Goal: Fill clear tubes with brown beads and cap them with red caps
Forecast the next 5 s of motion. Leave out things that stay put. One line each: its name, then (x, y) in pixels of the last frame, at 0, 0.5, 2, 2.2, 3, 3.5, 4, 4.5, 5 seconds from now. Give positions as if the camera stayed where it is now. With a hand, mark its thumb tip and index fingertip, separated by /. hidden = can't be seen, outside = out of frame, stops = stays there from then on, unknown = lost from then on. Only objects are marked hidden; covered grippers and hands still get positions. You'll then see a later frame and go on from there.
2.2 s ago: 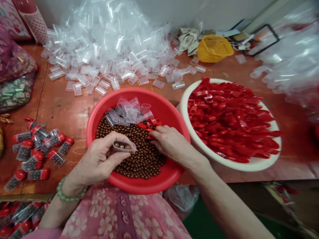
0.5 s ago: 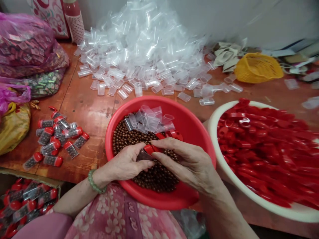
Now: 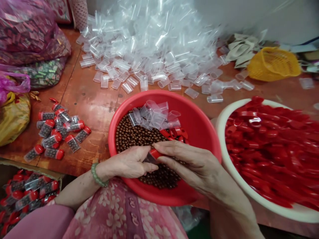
clear plastic tube: (150, 159) (147, 154) (64, 132) stops
red cap: (156, 153) (149, 148) (68, 126) stops
clear plastic tube: hidden hidden (134, 123) (136, 128) (134, 141) (139, 142) (146, 145) (145, 144) (145, 137)
left hand: (161, 168)/(160, 164) (173, 168)/(162, 162) (128, 135)/(133, 134) (129, 135)/(133, 134) (124, 133)/(133, 127) (137, 147)/(139, 135) (146, 151)/(151, 145) (147, 149)/(152, 147) (152, 145)/(155, 140)
right hand: (160, 159)/(151, 149) (142, 161)/(146, 137) (132, 121)/(130, 120) (140, 131)/(138, 126) (131, 150)/(130, 146) (138, 148)/(138, 140) (155, 156)/(152, 142) (149, 154)/(157, 153) (174, 144)/(172, 141)

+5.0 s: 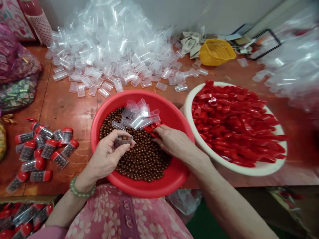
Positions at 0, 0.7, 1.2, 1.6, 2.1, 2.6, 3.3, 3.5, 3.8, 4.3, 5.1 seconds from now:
clear plastic tube: (124, 140) (122, 143) (118, 142) (122, 141) (124, 145) (123, 144) (122, 155) (125, 162) (98, 157) (42, 143) (42, 143)
red cap: (151, 130) (143, 151) (130, 144) (142, 130) (127, 137) (123, 136) (123, 148) (123, 152) (98, 149) (51, 138) (51, 138)
clear plastic tube: (118, 125) (118, 125) (118, 125) (118, 125) (118, 125) (118, 125) (118, 125) (118, 125) (118, 125) (119, 133) (126, 141)
left hand: (130, 146)/(132, 140) (135, 150)/(131, 138) (133, 145)/(127, 138) (134, 145)/(131, 139) (136, 149)/(139, 143) (137, 148)/(136, 148) (117, 129)/(130, 148) (121, 147)/(125, 147) (85, 144)/(99, 145) (81, 134)/(80, 126) (108, 137)/(112, 135)
right hand: (156, 138)/(154, 135) (150, 157)/(148, 156) (129, 150)/(129, 143) (139, 136)/(138, 129) (129, 140)/(123, 135) (118, 157)/(120, 129) (120, 157)/(115, 138) (122, 163)/(112, 146) (119, 150)/(110, 133) (120, 134)/(114, 126) (124, 143)/(127, 144)

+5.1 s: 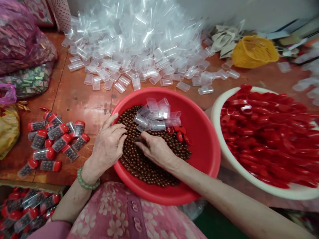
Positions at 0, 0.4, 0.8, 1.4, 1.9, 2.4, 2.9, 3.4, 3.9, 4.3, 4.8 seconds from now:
clear plastic tube: (140, 140) (141, 162) (149, 157) (145, 145) (147, 149) (145, 145) (140, 141) (142, 142) (142, 142) (138, 142) (141, 146)
red cap: hidden hidden hidden hidden hidden hidden (180, 127) (174, 131) (166, 136) (158, 142) (160, 155)
left hand: (124, 134)/(128, 132) (137, 151)/(136, 144) (146, 161)/(148, 154) (146, 154)/(147, 144) (150, 153)/(154, 146) (150, 151)/(155, 145) (146, 145)/(151, 140) (147, 148)/(151, 142) (148, 148)/(152, 143) (150, 149)/(149, 145) (151, 154)/(150, 148)
right hand: (137, 142)/(140, 144) (137, 159)/(139, 159) (138, 154)/(138, 156) (151, 153)/(143, 150) (162, 131)/(162, 127) (151, 120)/(153, 126) (181, 123)/(173, 122) (170, 129)/(166, 128) (168, 129)/(164, 128) (163, 137)/(163, 137) (163, 149)/(158, 148)

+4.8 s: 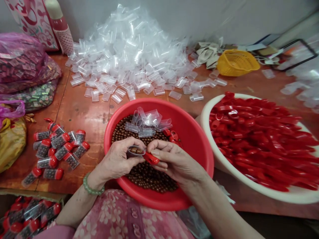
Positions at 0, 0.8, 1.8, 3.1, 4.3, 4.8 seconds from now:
clear plastic tube: (136, 151) (131, 145) (131, 147) (132, 152) (122, 150) (123, 145)
red cap: (151, 159) (157, 152) (143, 150) (144, 147) (124, 137) (123, 132)
left hand: (145, 159)/(144, 153) (145, 152)/(146, 144) (145, 152)/(141, 151) (152, 158)/(144, 156) (125, 124)/(139, 159) (118, 121)/(134, 149)
right hand: (152, 153)/(150, 153) (167, 152)/(166, 148) (145, 158)/(137, 151) (150, 146)/(146, 144) (132, 134)/(133, 133) (126, 138)/(131, 129)

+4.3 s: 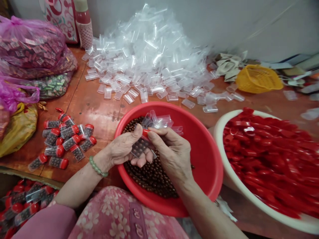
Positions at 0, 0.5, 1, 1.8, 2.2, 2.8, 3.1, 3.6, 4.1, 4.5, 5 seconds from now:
clear plastic tube: (140, 147) (139, 143) (139, 141) (137, 137) (137, 138) (142, 140) (140, 148) (83, 144) (41, 140) stops
red cap: (147, 133) (144, 129) (144, 128) (138, 127) (140, 126) (142, 130) (137, 136) (75, 123) (39, 133) stops
clear plastic tube: (153, 155) (153, 155) (153, 155) (153, 155) (153, 155) (153, 155) (153, 155) (153, 155) (153, 149) (157, 151) (153, 165)
left hand: (142, 122)/(151, 159) (135, 118)/(146, 148) (132, 118)/(143, 147) (128, 116)/(139, 142) (129, 116)/(138, 139) (140, 122)/(144, 132) (135, 127)/(136, 139) (73, 119)/(79, 125) (130, 146)/(133, 144) (135, 155)/(135, 156) (145, 173)/(150, 157)
right hand: (148, 133)/(148, 132) (141, 136)/(145, 128) (145, 130)/(148, 128) (133, 139)/(142, 128) (130, 144)/(136, 122) (135, 144)/(139, 125) (129, 147)/(131, 128) (156, 151)/(152, 143) (149, 151)/(149, 149) (153, 156)/(153, 157) (145, 163)/(146, 163)

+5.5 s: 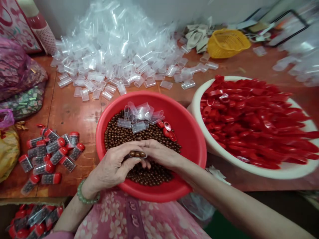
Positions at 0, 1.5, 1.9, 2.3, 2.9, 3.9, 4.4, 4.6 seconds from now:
clear plastic tube: (137, 155) (130, 150) (130, 147) (129, 149) (127, 143) (132, 149) stops
red cap: hidden (168, 130) (161, 127) (152, 145) (150, 143) (144, 137) (137, 139) (145, 140)
left hand: (138, 158)/(147, 153) (138, 151)/(140, 147) (142, 155)/(140, 145) (143, 157)/(139, 151) (143, 150)/(136, 145) (145, 153)/(141, 151) stops
right hand: (133, 153)/(134, 158) (172, 129)/(170, 129) (174, 137)/(166, 133) (160, 149)/(156, 145) (157, 140)/(152, 135) (147, 138)/(139, 130) (139, 141)/(134, 137) (149, 142)/(143, 138)

